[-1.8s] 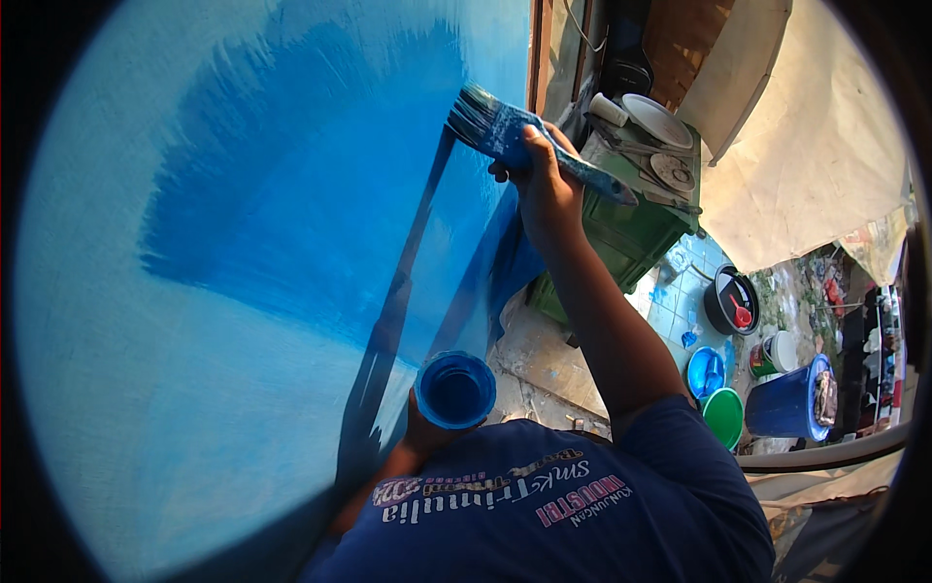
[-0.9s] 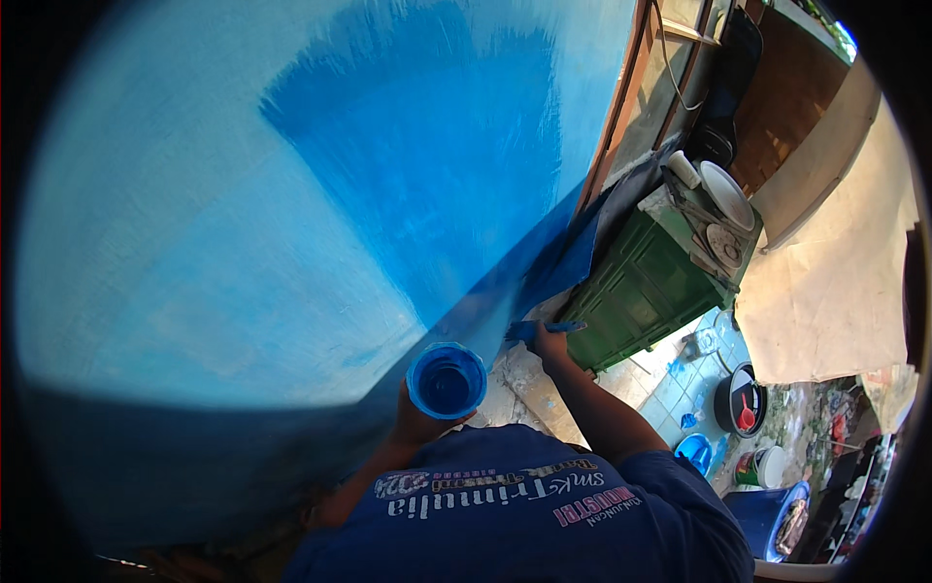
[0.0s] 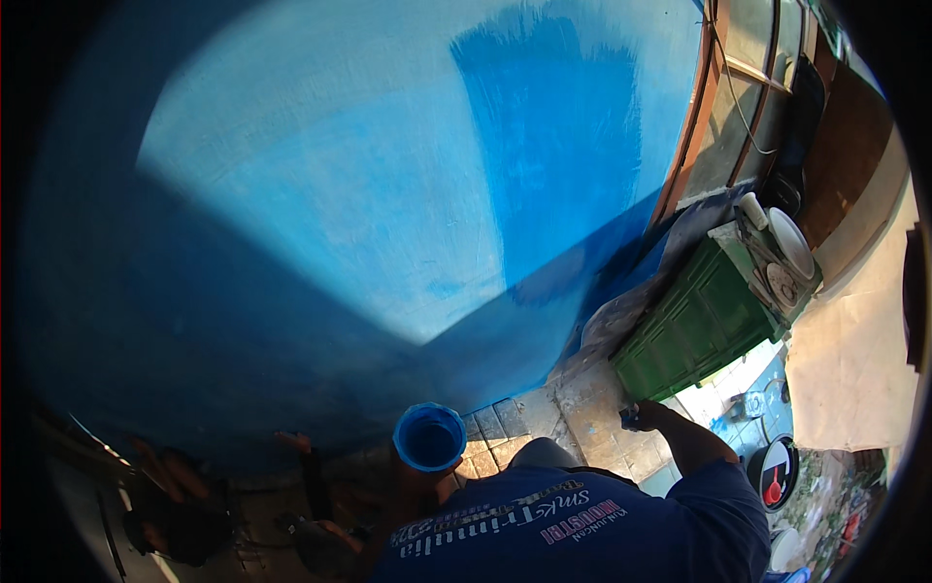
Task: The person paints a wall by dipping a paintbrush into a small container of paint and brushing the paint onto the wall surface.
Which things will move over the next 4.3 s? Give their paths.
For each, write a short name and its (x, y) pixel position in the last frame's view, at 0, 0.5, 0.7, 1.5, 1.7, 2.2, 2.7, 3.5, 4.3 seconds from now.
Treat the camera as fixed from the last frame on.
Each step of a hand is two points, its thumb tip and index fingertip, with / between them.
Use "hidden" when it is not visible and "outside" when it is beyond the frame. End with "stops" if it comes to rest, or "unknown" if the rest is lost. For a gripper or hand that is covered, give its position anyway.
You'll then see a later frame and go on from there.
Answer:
paintbrush with red-tipped handle: (631, 417) (580, 125) (544, 222) (550, 257) (578, 77) (538, 240) (525, 302) (607, 251) (655, 82)
small blue paint cup: (430, 439) (413, 482) (440, 492) (523, 441) (518, 438) (509, 441) (512, 429) (516, 401) (541, 383)
left hand: (463, 451)/(431, 408) (450, 484)/(405, 464) (478, 488)/(431, 483) (562, 439)/(504, 441) (554, 437)/(499, 437) (546, 437)/(500, 433) (548, 427)/(501, 420) (553, 404)/(507, 392) (574, 392)/(532, 375)
right hand: (620, 415)/(622, 422) (565, 125)/(552, 87) (545, 220)/(515, 204) (552, 243)/(529, 243) (575, 70)/(552, 42) (542, 229)/(529, 224) (529, 294)/(526, 291) (604, 240)/(595, 236) (633, 71)/(631, 44)

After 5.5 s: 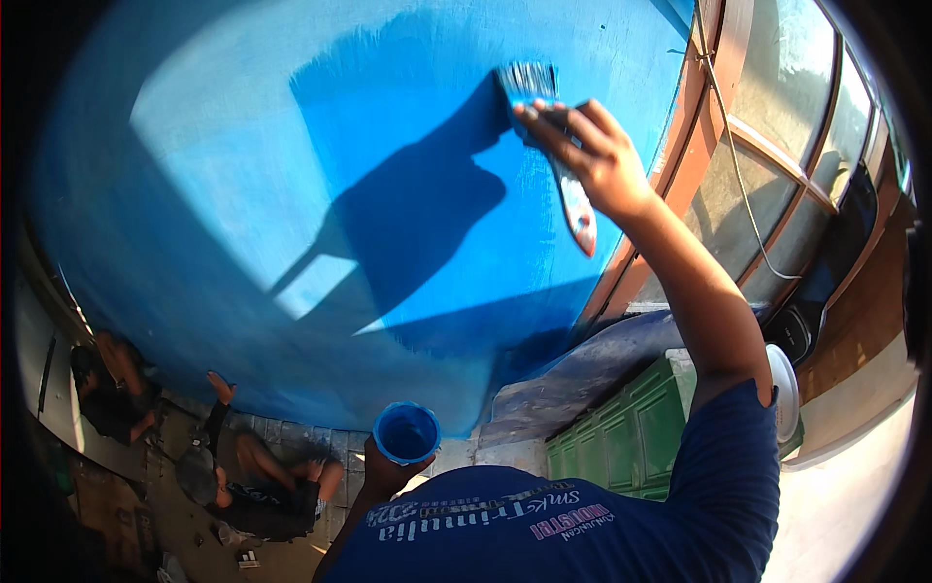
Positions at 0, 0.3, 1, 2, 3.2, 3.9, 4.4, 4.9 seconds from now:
paintbrush with red-tipped handle: (552, 150) (545, 287) (608, 118) (555, 275) (608, 396) (658, 426) (662, 432) (647, 439)
small blue paint cup: (406, 434) (405, 434) (419, 429) (439, 458) (298, 452) (301, 467) (361, 481) (504, 486)
dark blue plastic sheet: (604, 364) (604, 364) (604, 364) (604, 364) (590, 379) (604, 401) stops
left hand: (434, 460)/(406, 423) (431, 457)/(405, 421) (446, 454)/(418, 419) (469, 480)/(440, 445) (323, 484)/(308, 438) (321, 499)/(311, 449) (384, 510)/(362, 462) (527, 512)/(507, 473)
right hand: (546, 158)/(518, 124) (541, 290)/(526, 278) (568, 123)/(552, 96) (551, 271)/(529, 258) (592, 390)/(617, 390) (636, 427)/(649, 430) (640, 433)/(653, 432) (625, 444)/(633, 444)

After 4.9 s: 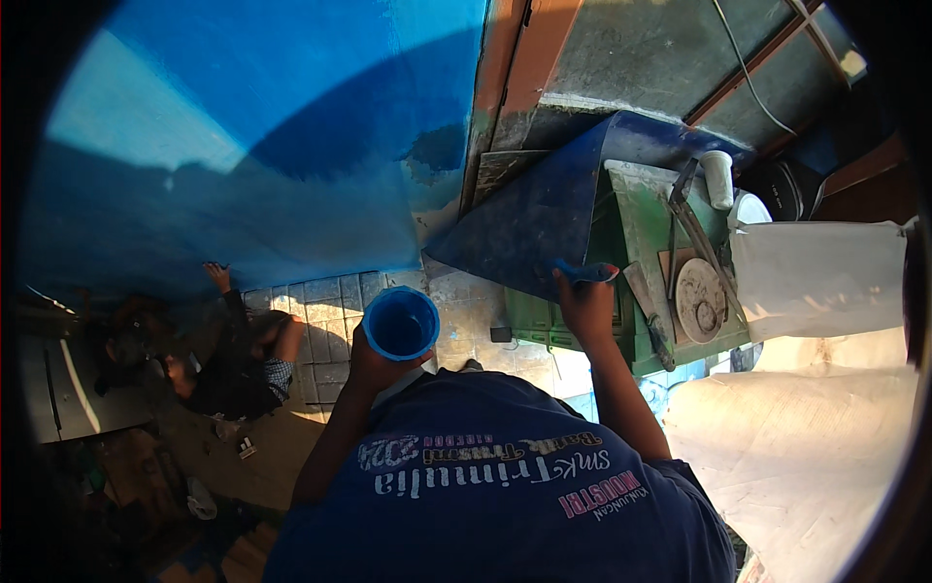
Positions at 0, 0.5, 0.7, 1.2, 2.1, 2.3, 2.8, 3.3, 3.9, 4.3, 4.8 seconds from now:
paintbrush with red-tipped handle: (585, 273) (566, 263) (544, 244) (413, 231) (337, 214) (344, 213) (312, 201) (312, 211) (316, 201) (332, 188) (344, 192)
small blue paint cup: (400, 324) (362, 321) (309, 332) (250, 336) (321, 250) (338, 250) (309, 238) (311, 237) (322, 227) (330, 222) (342, 222)
dark blue plastic sheet: (542, 219) (531, 213) (525, 200) (563, 164) stops
left hand: (429, 355)/(404, 307) (391, 354)/(366, 303) (337, 364)/(311, 312) (270, 369)/(247, 318) (344, 270)/(298, 236) (363, 268)/(316, 235) (349, 240)/(299, 211) (346, 233)/(299, 210) (349, 234)/(301, 211) (355, 230)/(307, 205) (368, 235)/(318, 208)
right hand: (556, 275)/(569, 277) (535, 260)/(546, 262) (512, 238)/(528, 243) (403, 223)/(413, 199) (313, 231)/(322, 215) (325, 236)/(339, 225) (304, 219)/(305, 201) (308, 232)/(320, 213) (304, 226)/(314, 206) (316, 210)/(323, 194) (329, 209)/(334, 196)

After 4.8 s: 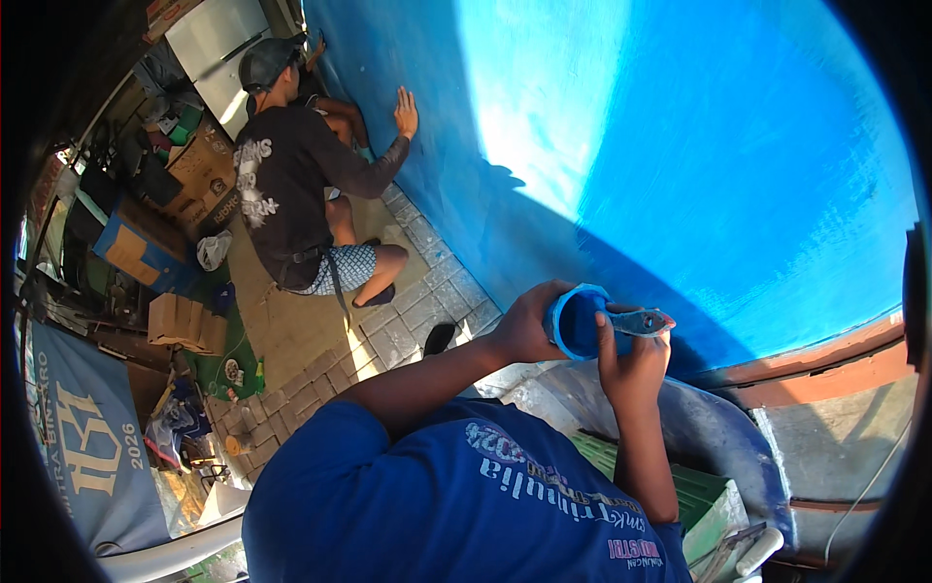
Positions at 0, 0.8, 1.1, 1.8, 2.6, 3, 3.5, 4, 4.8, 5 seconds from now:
paintbrush with red-tipped handle: (617, 322) (622, 331) (630, 333) (628, 327) (628, 329) (631, 328) (621, 326) (619, 324) (436, 286) (416, 279)
small blue paint cup: (581, 322) (582, 331) (586, 330) (593, 325) (593, 325) (597, 321) (584, 328) (564, 322) (414, 271) (396, 264)
left hand: (583, 352)/(580, 292) (588, 359)/(593, 306) (590, 355)/(596, 304) (590, 346)/(593, 297) (595, 344)/(599, 297) (602, 350)/(613, 299) (591, 364)/(599, 305) (565, 355)/(575, 296) (404, 303)/(424, 244) (388, 296)/(408, 239)
right hand: (596, 317)/(609, 314) (599, 332)/(618, 327) (598, 327)/(619, 320) (603, 318)/(624, 323) (606, 322)/(626, 324) (610, 328)/(633, 325) (598, 330)/(623, 324) (587, 320)/(601, 332) (411, 270)/(425, 289) (389, 261)/(402, 278)

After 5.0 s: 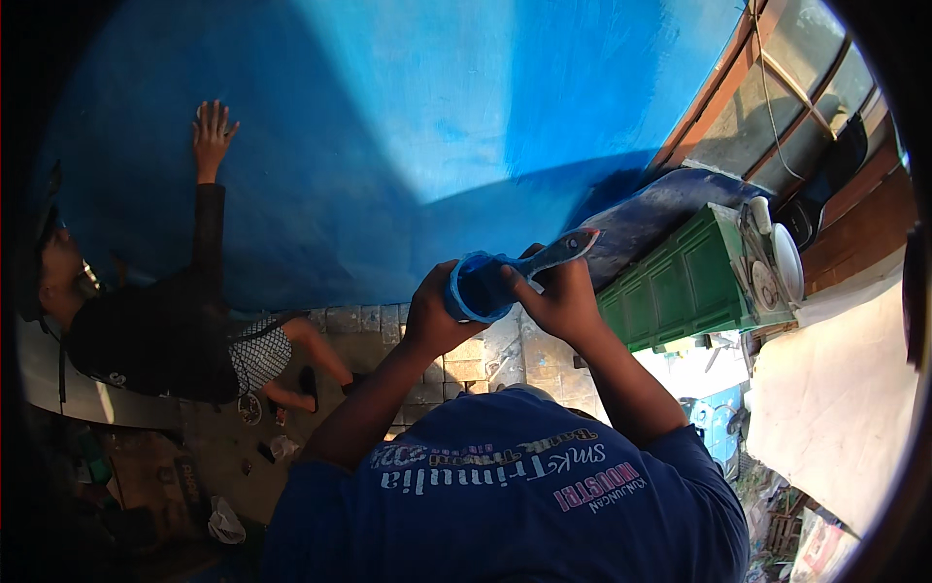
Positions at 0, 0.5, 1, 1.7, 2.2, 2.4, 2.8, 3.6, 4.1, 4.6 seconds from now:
paintbrush with red-tipped handle: (539, 261) (510, 280) (520, 278) (531, 227) (552, 199) (564, 198) (564, 199) (577, 175) outside (501, 173)
small blue paint cup: (479, 289) (462, 302) (462, 301) (468, 263) (507, 237) (518, 238) (520, 232) (519, 213) (509, 215) (456, 259)
left hand: (495, 315)/(472, 264) (480, 325)/(449, 276) (485, 326)/(456, 274) (495, 288)/(460, 242) (532, 253)/(491, 222) (542, 250)/(501, 224) (540, 250)/(502, 217) (541, 231)/(504, 197) (534, 234)/(495, 202) (486, 270)/(446, 249)
right hand: (508, 274)/(521, 275) (482, 287)/(496, 285) (486, 289)/(503, 288) (509, 236)/(517, 232) (541, 216)/(545, 210) (555, 220)/(555, 211) (551, 219)/(551, 209) (561, 189)/(564, 176) outside (506, 159)/(494, 159)

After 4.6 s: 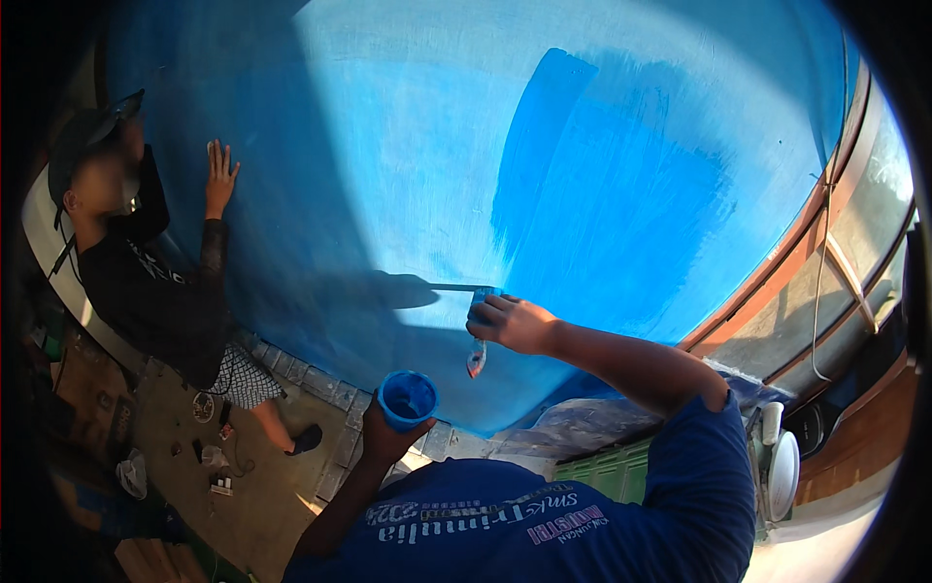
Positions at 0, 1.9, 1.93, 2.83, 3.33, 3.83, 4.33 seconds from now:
paintbrush with red-tipped handle: (479, 332) (612, 98) (599, 114) (469, 293) (513, 102) (434, 333) (461, 237)
small blue paint cup: (406, 399) (386, 411) (387, 411) (384, 417) (381, 415) (375, 422) (378, 414)
left hand: (431, 422)/(401, 386) (415, 428)/(381, 399) (416, 427)/(382, 399) (416, 432)/(379, 403) (411, 432)/(374, 403) (406, 438)/(367, 409) (411, 430)/(373, 401)
right hand: (491, 319)/(477, 315) (599, 116)/(585, 82) (594, 126)/(577, 92) (481, 299)/(461, 290) (515, 124)/(494, 98) (447, 332)/(432, 326) (468, 245)/(448, 236)

